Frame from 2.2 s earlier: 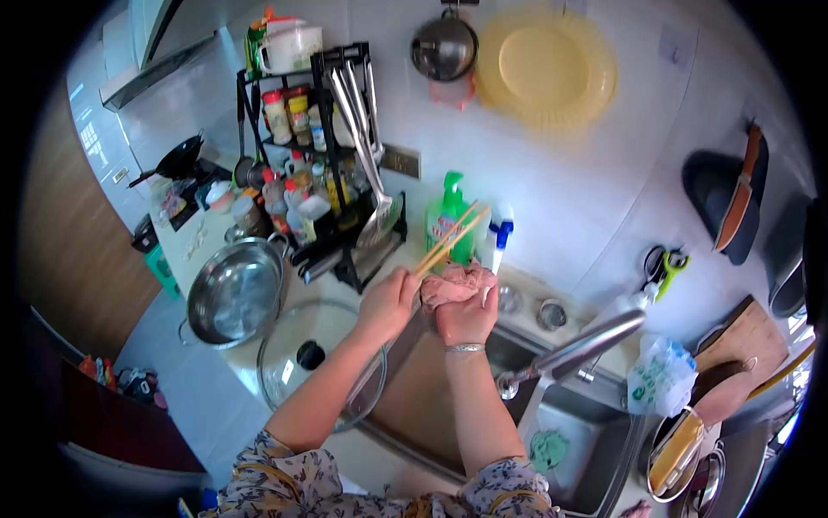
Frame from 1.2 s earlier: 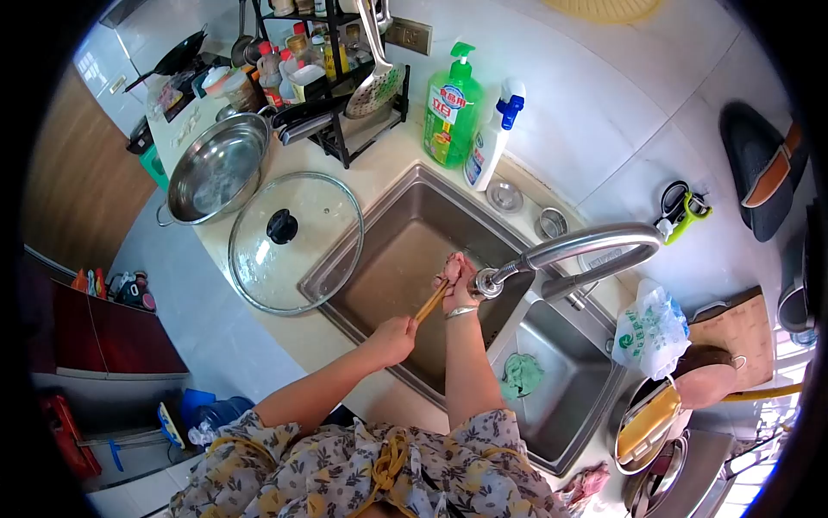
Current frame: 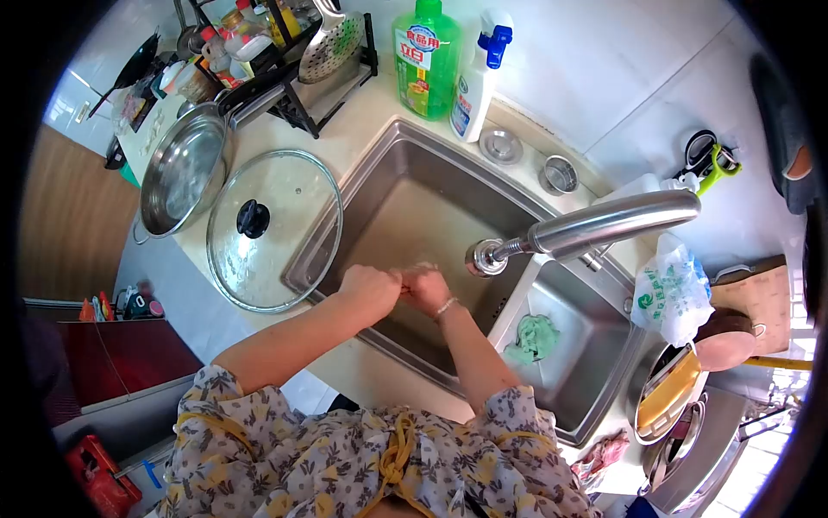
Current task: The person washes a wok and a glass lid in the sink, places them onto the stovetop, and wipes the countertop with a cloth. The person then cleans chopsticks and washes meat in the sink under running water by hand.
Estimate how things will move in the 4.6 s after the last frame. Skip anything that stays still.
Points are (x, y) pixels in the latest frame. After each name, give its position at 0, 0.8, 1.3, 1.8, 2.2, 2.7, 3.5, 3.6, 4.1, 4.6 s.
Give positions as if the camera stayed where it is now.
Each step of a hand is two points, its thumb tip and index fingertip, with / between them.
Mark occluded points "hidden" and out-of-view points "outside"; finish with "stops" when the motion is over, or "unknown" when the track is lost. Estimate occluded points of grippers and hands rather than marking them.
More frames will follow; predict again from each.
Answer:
pair of wooden chopsticks: (450, 244) (455, 251) (401, 278) (447, 242) (423, 287) (404, 267) (423, 299) (416, 291) (421, 266) (456, 239)
pink dishcloth: (434, 260) (433, 263) (457, 267) (428, 251) (452, 237) (417, 296) (479, 276) hidden hidden hidden
left hand: (384, 289)/(384, 283) (427, 287)/(420, 284) (373, 303)/(368, 302) (425, 282)/(419, 280) (407, 312)/(400, 314) (395, 295)/(389, 290) (391, 330)/(382, 334) (385, 324)/(377, 328) (417, 288)/(425, 289) (471, 261)/(472, 256)
right hand: (399, 288)/(398, 282) (437, 252)/(442, 241) (447, 267)/(447, 265) (431, 238)/(431, 234) (458, 220)/(455, 217) (421, 285)/(418, 286) (498, 233)/(496, 239) (491, 244)/(487, 249) (602, 255)/(603, 256) (607, 257)/(611, 261)

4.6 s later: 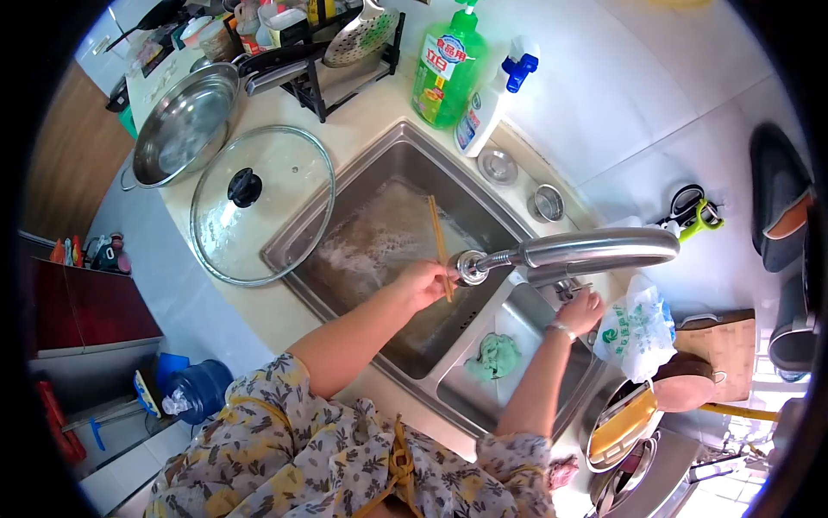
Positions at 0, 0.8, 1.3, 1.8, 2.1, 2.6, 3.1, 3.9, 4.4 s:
pair of wooden chopsticks: (440, 246) (431, 278) (455, 242) (437, 237) (427, 234) (408, 228) (509, 290) (439, 321) (633, 426)
pink dishcloth: hidden (446, 252) (447, 278) (446, 289) (446, 296) (446, 308) (540, 337) (548, 328) (492, 342)
left hand: (450, 270)/(452, 265) (421, 295)/(425, 304) (439, 260)/(450, 241) (459, 274)/(465, 261) (456, 270)/(455, 251) (382, 201)/(386, 207) (458, 256)/(460, 258) (424, 327)/(438, 315) (622, 426)/(636, 421)
right hand: (580, 288)/(583, 292) (453, 233)/(451, 227) (440, 270)/(446, 262) (440, 266)/(439, 257) (436, 270)/(435, 263) (448, 292)/(454, 280) (557, 315)/(560, 310) (568, 311)/(561, 309) (492, 339)/(484, 339)

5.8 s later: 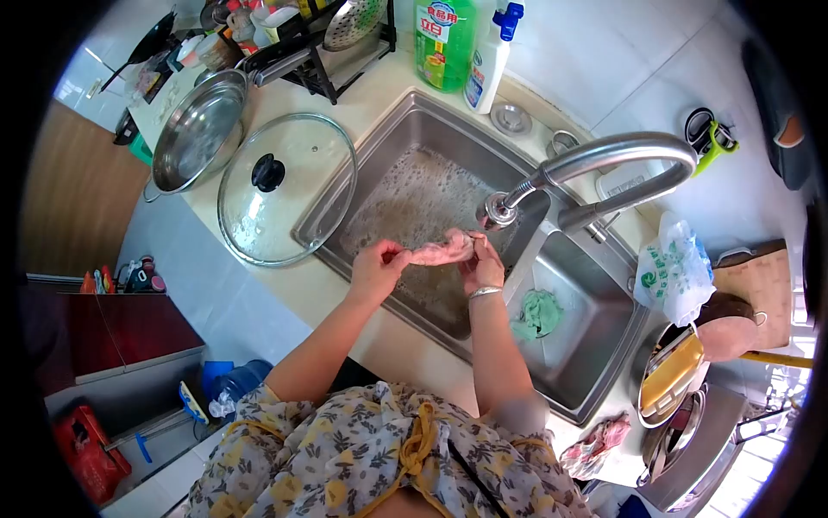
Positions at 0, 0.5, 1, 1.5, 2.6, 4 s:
pink dishcloth: (440, 251) (428, 252) (423, 239) (427, 236) (437, 232) (407, 242)
left hand: (408, 256)/(403, 255) (400, 242)/(401, 232) (437, 211)/(444, 221) (418, 226)/(423, 228) (425, 209)/(422, 210) (416, 209)/(423, 222)
right hand: (481, 239)/(474, 235) (441, 247)/(444, 245) (413, 243)/(421, 224) (451, 221)/(453, 226) (461, 235)/(465, 231) (399, 238)/(407, 231)

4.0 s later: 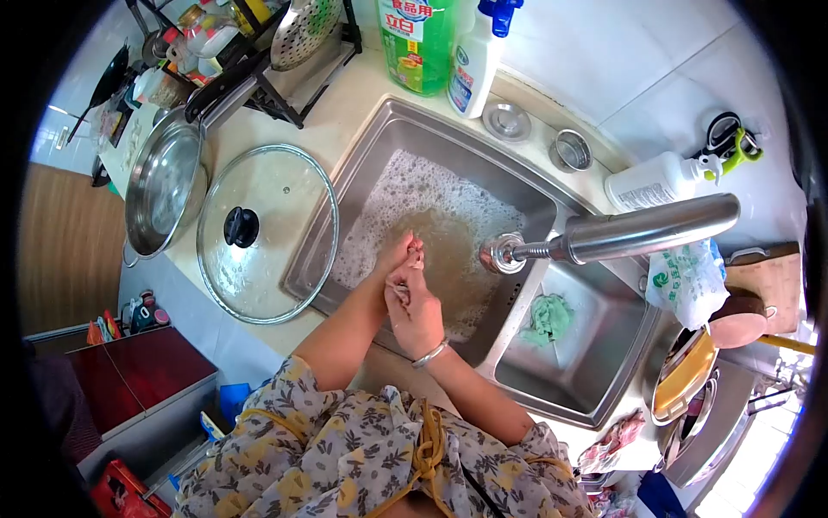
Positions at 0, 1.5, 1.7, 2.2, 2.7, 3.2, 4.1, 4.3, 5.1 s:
pink dishcloth: (405, 280) (459, 296) (446, 305) (462, 286) hidden hidden (433, 334) (420, 323) (379, 322)
green cloth: (549, 319) (549, 319) (549, 319) (549, 319) (549, 319) (549, 319) (549, 319) (549, 319) (553, 301)
left hand: (410, 233)/(419, 247) (432, 277)/(450, 286) (448, 289)/(461, 292) (459, 290)/(451, 282) (449, 363)/(439, 352) (435, 314)/(443, 290) (426, 357)/(435, 322) (414, 348)/(408, 310) (373, 338)/(371, 315)
right hand: (396, 287)/(404, 278) (502, 275)/(462, 257) (473, 282)/(452, 272) (472, 272)/(473, 253) (444, 325)/(444, 300) (428, 317)/(431, 302) (475, 332)/(460, 324) (537, 310)/(536, 299) (582, 347)/(579, 334)

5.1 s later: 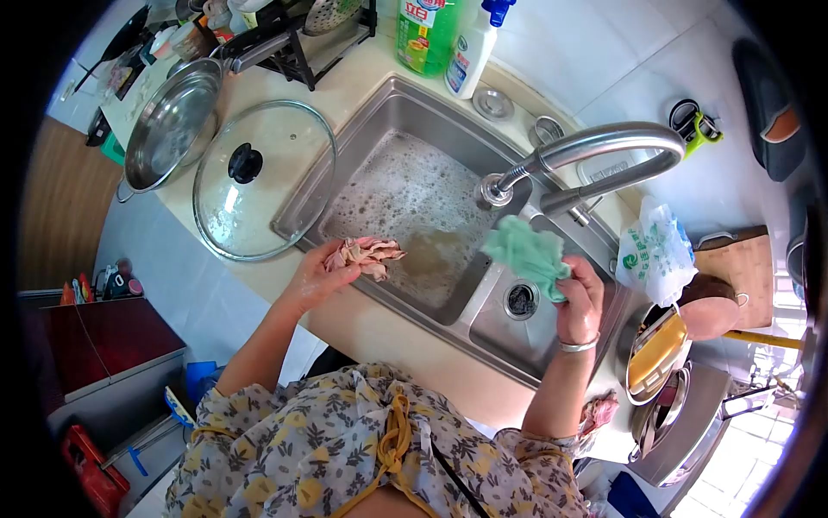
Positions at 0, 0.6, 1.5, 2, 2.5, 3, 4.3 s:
pink dishcloth: (365, 255) (412, 291) (574, 301) (579, 281) (587, 248) (544, 227) hidden
green cloth: (528, 255) (379, 225) stops
steel wool scrubber: hidden hidden (563, 284) (595, 232) hidden hidden (600, 241)
glass lid with black knob: (263, 177) (263, 177) (263, 177) (263, 177) (263, 177) (263, 178) (486, 291)
steel gooseneck faucet: (611, 137) (611, 137) (611, 137) (611, 137) (611, 137) (615, 165) (706, 235)
left hand: (358, 268)/(358, 250) (408, 321)/(415, 273) (226, 228)/(222, 206) (221, 232)/(212, 209) (230, 206)/(212, 186) (256, 159)/(241, 141) (507, 294)/(507, 298)
right hand: (558, 281)/(554, 267) (429, 284)/(429, 264) (574, 295)/(575, 288) (597, 253)/(609, 232) (585, 231)/(592, 216) (535, 194)/(538, 182) (601, 223)/(601, 202)

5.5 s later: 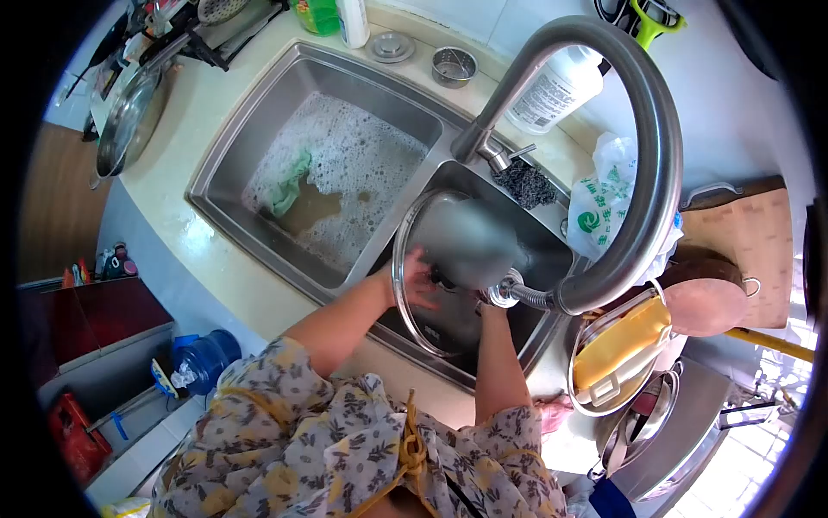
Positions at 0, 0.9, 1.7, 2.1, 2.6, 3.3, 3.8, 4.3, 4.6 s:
pink dishcloth: hidden (460, 212) (500, 293) (514, 311) (557, 323) (507, 334) (497, 321) (537, 313) (519, 304)
glass lid with black knob: (452, 273) (447, 276) (443, 266) (375, 216) (400, 352) (454, 284) (445, 277) (452, 277) (456, 279)
steel gooseneck faucet: (651, 110) (651, 110) (651, 110) (645, 132) (664, 138) (666, 136) (666, 123) (663, 130) (661, 124)
left hand: (426, 248)/(436, 266) (402, 252)/(412, 247) (409, 262)/(410, 215) (294, 192)/(344, 140) (345, 406)/(378, 404) (418, 326)/(435, 326) (398, 277)/(419, 261) (400, 267)/(398, 243) (431, 288)/(440, 268)
right hand: (475, 260)/(481, 256) (447, 225)/(451, 217) (492, 297)/(493, 291) (485, 308)/(517, 275) (533, 311)/(566, 284) (499, 314)/(510, 286) (488, 305)/(503, 272) (518, 301)/(543, 277) (506, 288)/(531, 257)

